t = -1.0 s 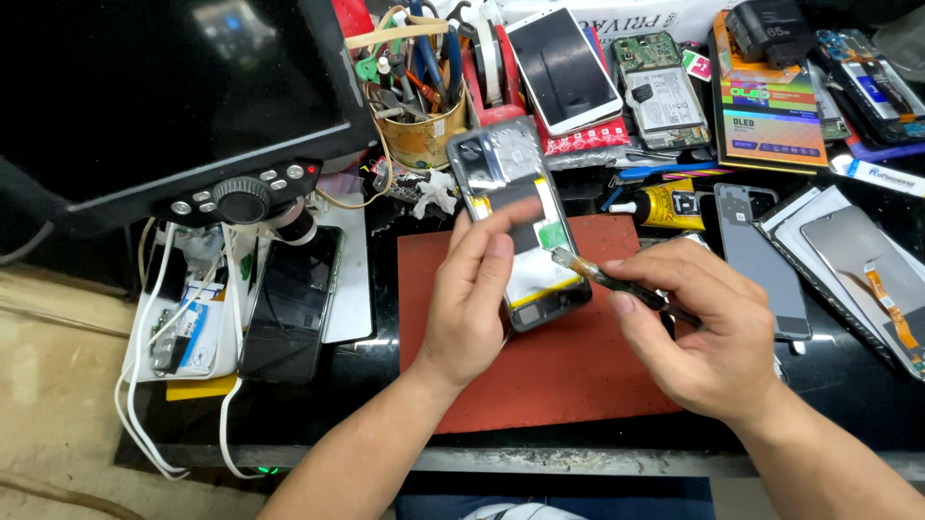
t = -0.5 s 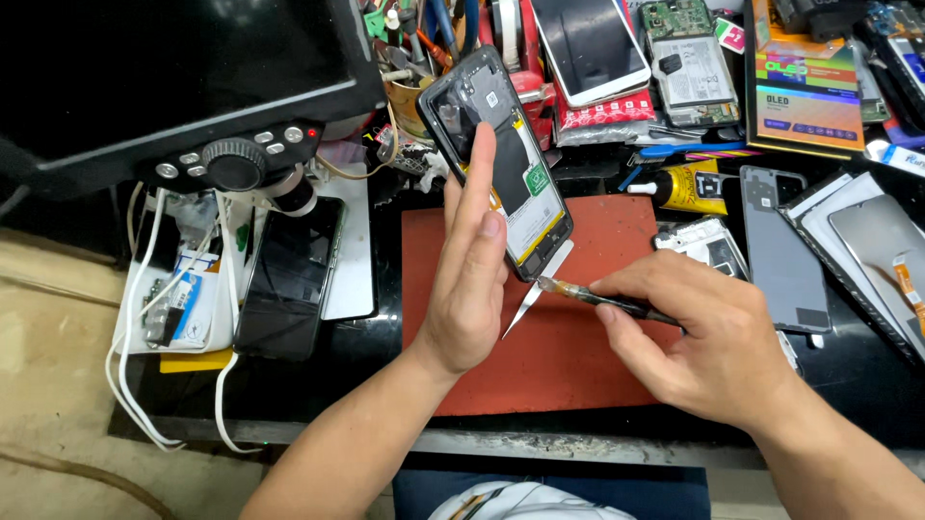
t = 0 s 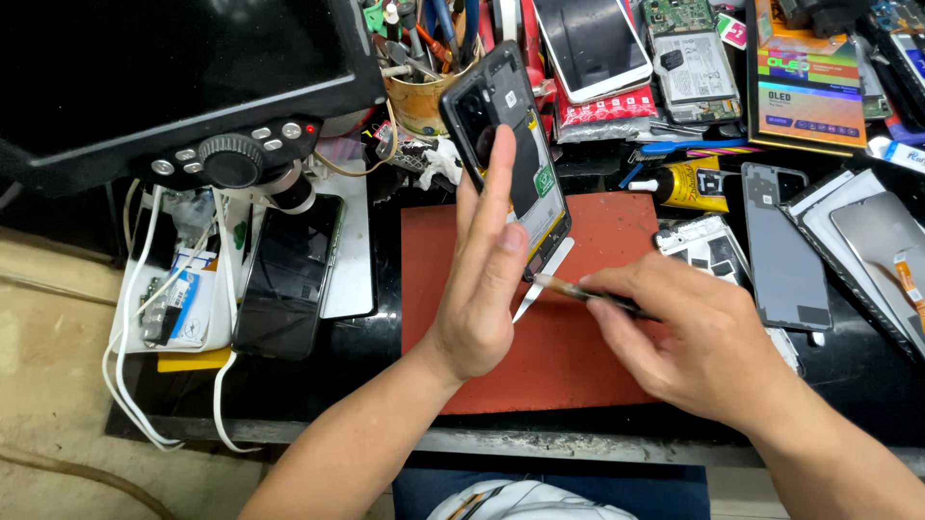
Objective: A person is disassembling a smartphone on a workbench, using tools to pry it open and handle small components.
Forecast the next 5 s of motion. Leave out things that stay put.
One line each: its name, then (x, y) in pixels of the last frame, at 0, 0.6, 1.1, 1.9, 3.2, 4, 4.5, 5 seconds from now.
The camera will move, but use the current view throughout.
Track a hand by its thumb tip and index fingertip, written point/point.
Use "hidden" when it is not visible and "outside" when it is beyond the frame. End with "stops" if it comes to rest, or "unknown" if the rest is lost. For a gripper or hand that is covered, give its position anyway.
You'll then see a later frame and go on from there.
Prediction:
black smartphone with back cover removed: (513, 162) (523, 163) (519, 164) (553, 212) (543, 204) (508, 159) (533, 164) (533, 163)
small black-handled brush: (607, 300) (602, 302) (603, 300) (652, 277) (654, 273) (644, 269) (635, 269) (640, 274)
left hand: (512, 229)/(506, 142) (518, 236)/(511, 147) (511, 232)/(505, 141) (564, 242)/(567, 239) (536, 228)/(563, 203) (507, 239)/(538, 169) (523, 245)/(566, 185) (520, 240)/(564, 178)
right hand: (601, 302)/(587, 283) (594, 310)/(571, 253) (598, 298)/(581, 259) (634, 279)/(636, 258) (643, 270)/(644, 260) (629, 267)/(620, 252) (634, 266)/(621, 226) (617, 274)/(609, 223)

